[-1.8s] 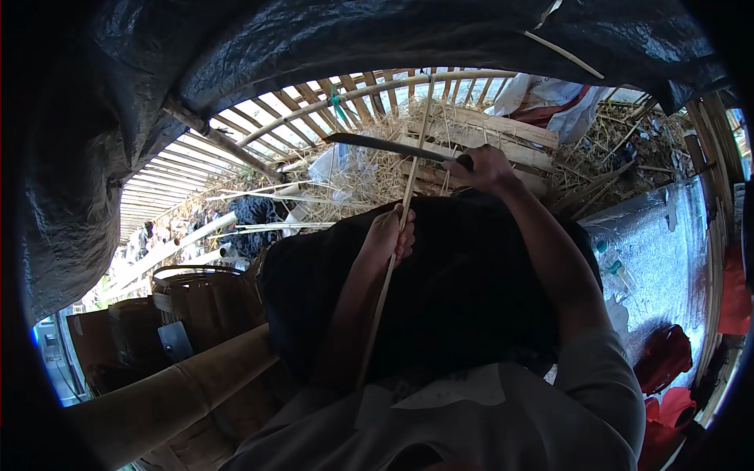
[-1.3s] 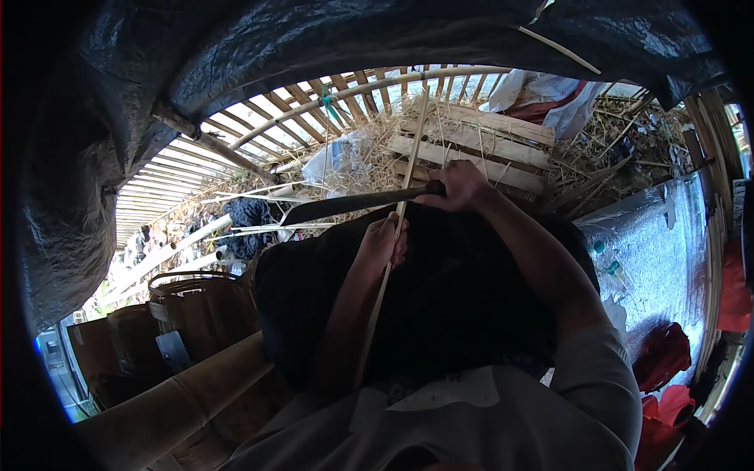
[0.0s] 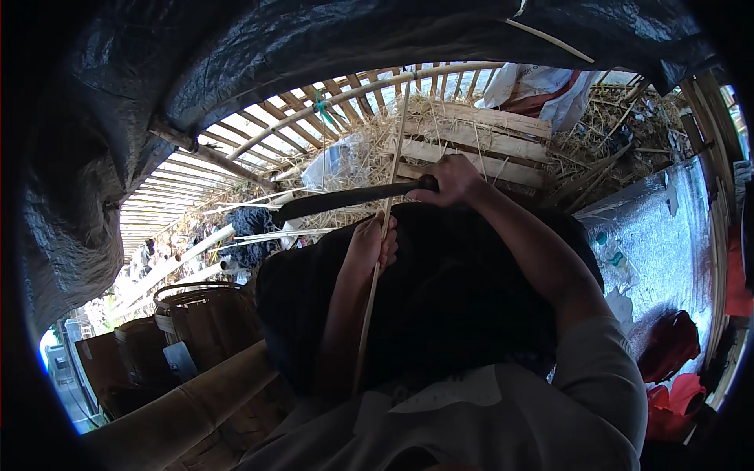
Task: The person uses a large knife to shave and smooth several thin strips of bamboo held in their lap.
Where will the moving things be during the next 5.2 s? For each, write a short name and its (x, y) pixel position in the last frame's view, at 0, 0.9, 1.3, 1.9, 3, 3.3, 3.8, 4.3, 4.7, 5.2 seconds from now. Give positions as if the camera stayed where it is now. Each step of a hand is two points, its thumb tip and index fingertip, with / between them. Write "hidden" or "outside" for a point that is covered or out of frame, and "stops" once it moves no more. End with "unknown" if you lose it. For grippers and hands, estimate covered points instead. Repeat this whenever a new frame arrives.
large dark machete knife: (357, 197) (388, 125) (394, 121) (419, 106) (376, 198) (368, 193) (361, 192) (354, 195) (356, 192) (362, 192)
left hand: (380, 212)/(392, 227) (383, 214)/(395, 230) (386, 217)/(397, 234) (391, 224)/(402, 241) (386, 222)/(399, 242) (380, 220)/(396, 241) (381, 214)/(396, 232) stops
right hand: (412, 197)/(432, 185) (428, 149)/(449, 153) (431, 149)/(453, 151) (449, 135)/(468, 148) (430, 190)/(446, 179) (422, 197)/(436, 184) (416, 200)/(427, 177) (407, 200)/(426, 184) (412, 196)/(427, 181) (414, 195)/(433, 184)

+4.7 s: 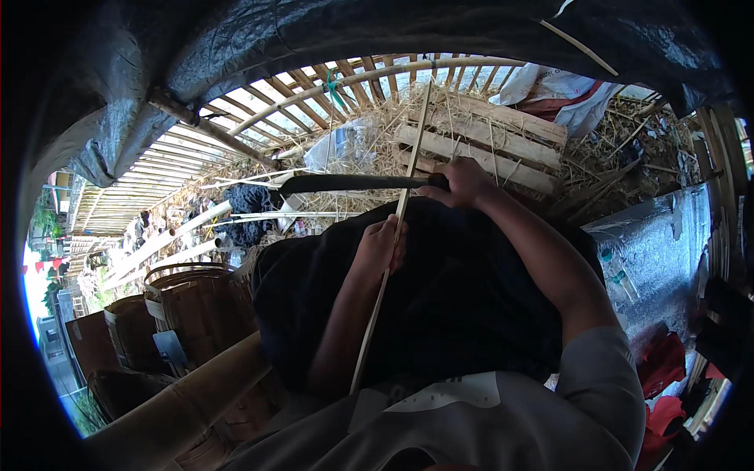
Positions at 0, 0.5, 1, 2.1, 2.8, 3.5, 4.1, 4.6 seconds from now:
large dark machete knife: (364, 183) (371, 183) (365, 180) (366, 200) (370, 185) (378, 171) (380, 164) (464, 106)
long thin bamboo strip: (398, 230) (397, 229) (394, 223) (399, 233) (400, 231) (398, 233) (398, 237) (419, 242)
left hand: (394, 214)/(406, 234) (392, 211)/(404, 231) (388, 211)/(402, 229) (396, 213)/(404, 242) (397, 215)/(408, 234) (398, 214)/(405, 229) (396, 221)/(406, 238) (413, 231)/(425, 251)
right hand: (423, 192)/(439, 177) (426, 192)/(446, 181) (422, 187)/(440, 175) (421, 203)/(433, 179) (426, 185)/(447, 173) (429, 179)/(446, 172) (431, 172)/(455, 170) (476, 127)/(497, 144)

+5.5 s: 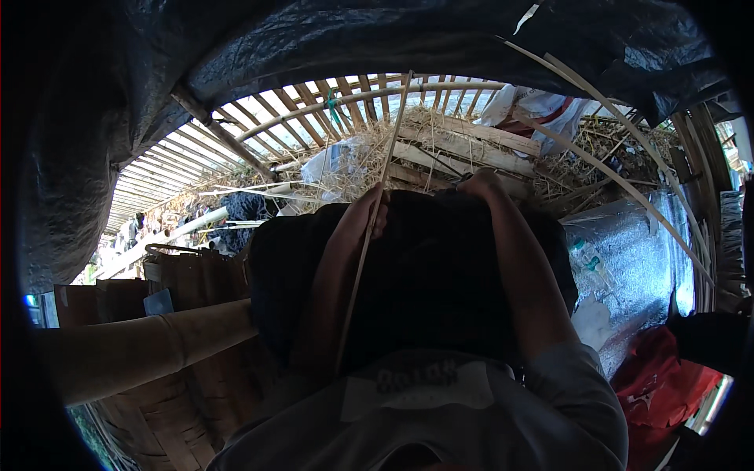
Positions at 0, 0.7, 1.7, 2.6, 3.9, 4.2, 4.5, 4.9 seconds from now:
large dark machete knife: (445, 165) (421, 118) (358, 182) (416, 132) (469, 136) (426, 103) (368, 172) (365, 185)
long thin bamboo strip: (373, 214) (377, 213) (382, 221) (407, 229) (390, 211) (384, 216) stops
left hand: (377, 182)/(387, 203) (378, 184)/(386, 204) (382, 189)/(394, 208) (407, 209)/(410, 228) (388, 196)/(398, 215) (386, 192)/(393, 204) (388, 198)/(396, 210) (389, 199)/(396, 210)
right hand: (461, 188)/(473, 184) (450, 149)/(468, 176) (404, 191)/(423, 179) (443, 150)/(467, 158) (479, 143)/(490, 166) (450, 131)/(465, 159) (413, 185)/(425, 191) (416, 187)/(430, 181)

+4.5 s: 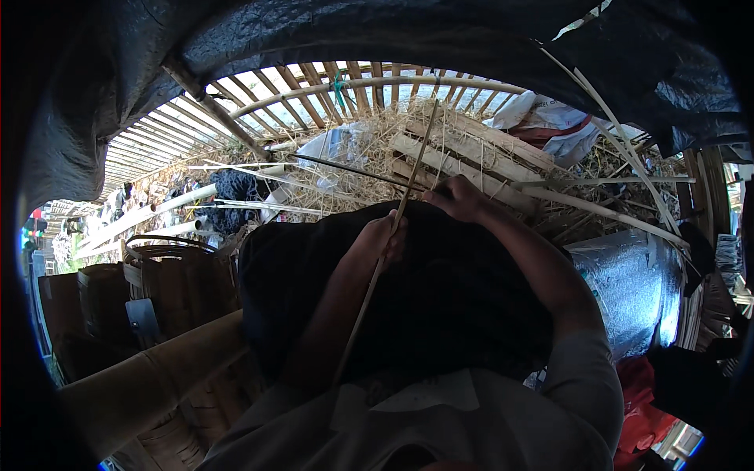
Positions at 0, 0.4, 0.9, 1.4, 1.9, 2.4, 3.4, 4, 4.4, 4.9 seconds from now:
large dark machete knife: (375, 177) (370, 190) (372, 179) (378, 196) (415, 155) (512, 147) (366, 194) (394, 157) (403, 140) (394, 159)
long thin bamboo strip: (392, 235) (393, 234) (386, 233) (394, 237) (401, 238) (406, 228) (396, 235) stops
right hand: (424, 199)/(434, 203) (426, 199)/(441, 193) (423, 188)/(440, 181) (433, 195)/(452, 186) (461, 170)/(477, 170) (513, 153)/(507, 176) (421, 202)/(439, 192) (442, 180)/(462, 178) (444, 165)/(462, 168) (444, 172)/(463, 169)

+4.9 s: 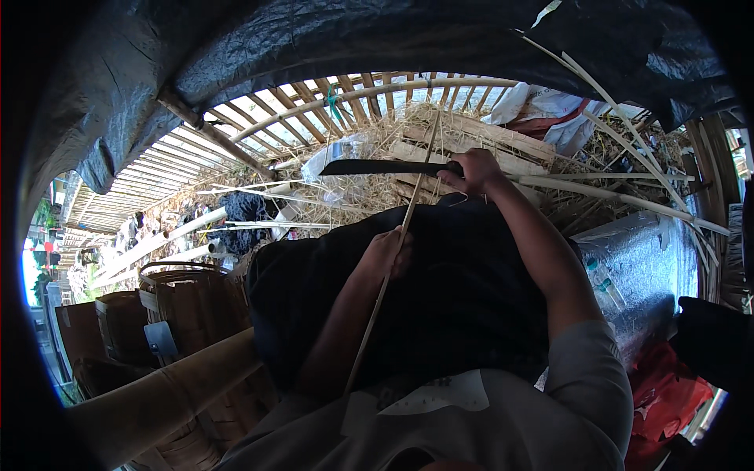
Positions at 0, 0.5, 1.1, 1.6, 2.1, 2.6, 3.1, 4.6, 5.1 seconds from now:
large dark machete knife: (390, 167) (395, 164) (431, 123) (451, 169) (467, 159) (464, 156) (516, 139) (394, 76) (474, 76)
long thin bamboo strip: (399, 243) (400, 242) (399, 243) (400, 239) (401, 245) (421, 253) (397, 256) (401, 251) (398, 235)
left hand: (403, 225)/(409, 242) (403, 225)/(407, 243) (401, 228)/(406, 246) (401, 217)/(409, 235) (401, 231)/(412, 237) (428, 252)/(433, 264) (402, 229)/(414, 246) (394, 239)/(408, 262) (390, 236)/(404, 249)
right hand: (440, 176)/(460, 170) (444, 176)/(463, 168) (458, 148)/(477, 154) (459, 165)/(471, 187) (464, 165)/(455, 192) (450, 183)/(455, 192) (516, 158)/(509, 184) (420, 83)/(405, 144) (511, 144)/(504, 178)

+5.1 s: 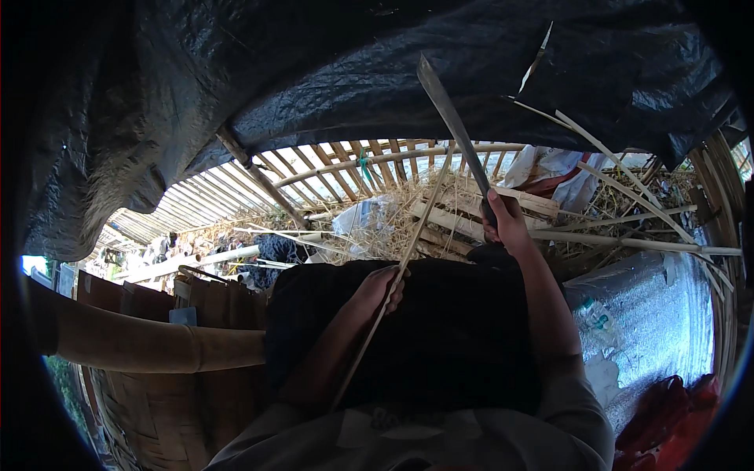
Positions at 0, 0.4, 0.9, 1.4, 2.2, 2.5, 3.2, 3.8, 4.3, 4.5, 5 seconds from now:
large dark machete knife: (462, 138) (438, 163) (405, 227) (396, 179) (395, 195) (416, 208) (425, 206) (439, 196) (409, 204) (384, 219) (375, 235)
long thin bamboo strip: (403, 265) (408, 260) (405, 262) (415, 260) (405, 260) (405, 270) (397, 285) (416, 261) (403, 258) (401, 254) (401, 250)
left hand: (397, 265)/(407, 277) (416, 237)/(417, 253) (415, 246)/(417, 254) (419, 245)/(425, 259) (406, 244)/(414, 260) (424, 252)/(417, 245) (492, 264)/(505, 245) (424, 245)/(425, 262) (406, 243)/(410, 259) (403, 238)/(409, 255) (400, 233)/(408, 249)
right hand: (491, 189)/(489, 219) (476, 206)/(484, 231) (448, 246)/(461, 244) (424, 208)/(437, 229) (410, 237)/(429, 246) (414, 254)/(422, 261) (416, 241)/(416, 241) (429, 231)/(429, 234) (435, 223)/(459, 246) (422, 241)/(442, 245) (424, 244)/(439, 235)

